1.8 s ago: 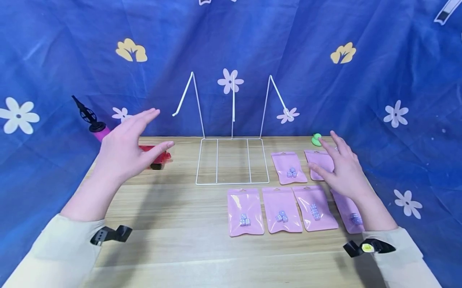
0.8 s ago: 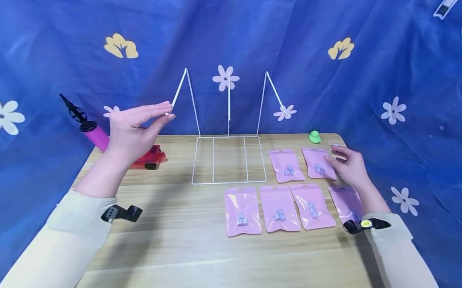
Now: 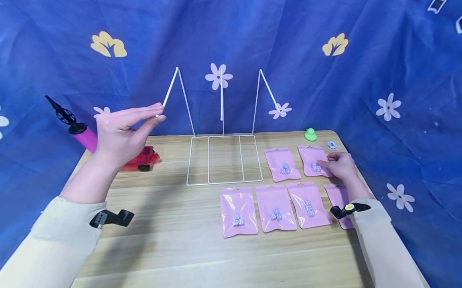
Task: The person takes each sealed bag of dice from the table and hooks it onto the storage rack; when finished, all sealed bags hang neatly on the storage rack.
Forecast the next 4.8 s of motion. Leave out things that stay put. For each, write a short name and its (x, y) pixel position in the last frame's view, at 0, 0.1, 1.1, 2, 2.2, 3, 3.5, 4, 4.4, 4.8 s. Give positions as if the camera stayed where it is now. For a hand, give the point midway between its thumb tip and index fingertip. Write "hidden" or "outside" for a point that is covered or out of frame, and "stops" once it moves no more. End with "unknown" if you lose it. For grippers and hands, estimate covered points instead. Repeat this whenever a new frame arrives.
pink sealed bag of dice: (315, 161) (315, 161) (319, 155) (320, 145) (321, 144) (304, 142) (286, 140) (280, 138) (276, 131) (272, 121)
right hand: (313, 158) (313, 159) (317, 156) (320, 147) (321, 147) (304, 146) (287, 144) (279, 141) (275, 135) (271, 124)

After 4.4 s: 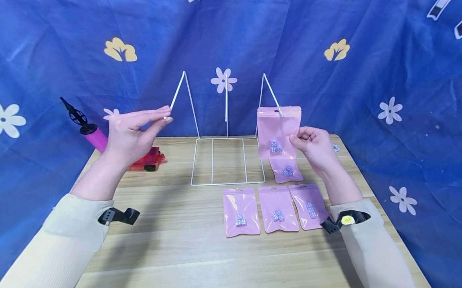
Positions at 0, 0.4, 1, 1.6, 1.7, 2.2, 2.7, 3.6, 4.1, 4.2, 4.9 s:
pink sealed bag of dice: (279, 133) (274, 123) (270, 111) (269, 108) stops
pink sealed bag of dice: (286, 170) (286, 170) (286, 170) (286, 170) (286, 170) (286, 170) (286, 170) (280, 167) (281, 166) (280, 166) (284, 160)
right hand: (278, 137) (274, 126) (269, 114) (269, 112) (270, 112) (283, 121) (286, 146) (282, 166) (278, 169) (279, 168) (285, 162)

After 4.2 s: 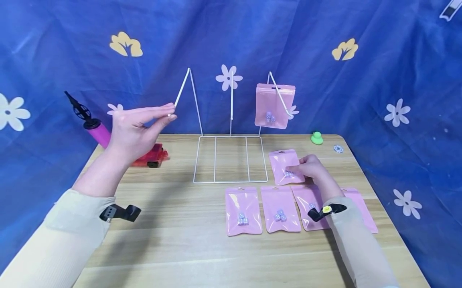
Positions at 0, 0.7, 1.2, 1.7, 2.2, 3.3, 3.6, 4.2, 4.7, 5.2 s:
pink sealed bag of dice: (287, 166) (290, 160) (296, 153) (298, 153) (286, 158) (237, 145) (234, 141) (233, 126) (233, 113) (233, 107)
right hand: (282, 168) (289, 162) (294, 156) (297, 159) (286, 163) (239, 151) (235, 147) (233, 132) (232, 116) (232, 110)

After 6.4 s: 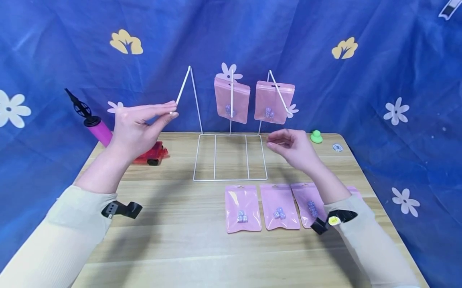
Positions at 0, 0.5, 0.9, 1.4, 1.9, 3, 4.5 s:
pink sealed bag of dice: (354, 192) (354, 192) (354, 192) (354, 192) (350, 207) (352, 190) (302, 147)
right hand: (256, 142) (289, 158) (316, 169) (340, 186) (351, 199) (357, 188) (304, 144)

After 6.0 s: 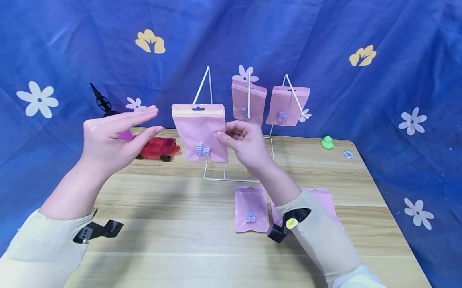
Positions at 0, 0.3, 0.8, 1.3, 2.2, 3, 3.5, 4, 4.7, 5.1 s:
pink sealed bag of dice: (201, 134) (196, 131) (198, 124) (203, 109) (207, 102) stops
left hand: (145, 122) (147, 120) (154, 119) (168, 115) (183, 107) stops
right hand: (205, 134) (198, 131) (199, 123) (202, 110) (209, 105) (236, 142) (276, 160) (308, 180) (323, 204) (320, 204)

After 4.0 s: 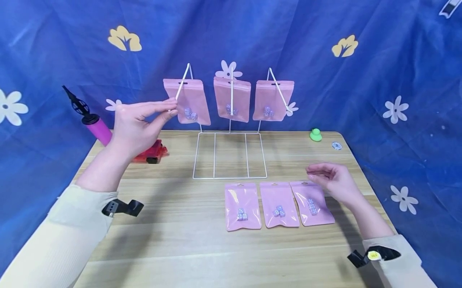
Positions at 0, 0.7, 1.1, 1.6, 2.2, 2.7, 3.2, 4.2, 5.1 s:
pink sealed bag of dice: (312, 204) (312, 204) (313, 202) (318, 202) (326, 191) (331, 176) (330, 157) (297, 135) (286, 124)
right hand: (297, 174) (313, 197) (311, 197) (315, 197) (325, 190) (329, 176) (326, 158) (295, 136) (282, 125)

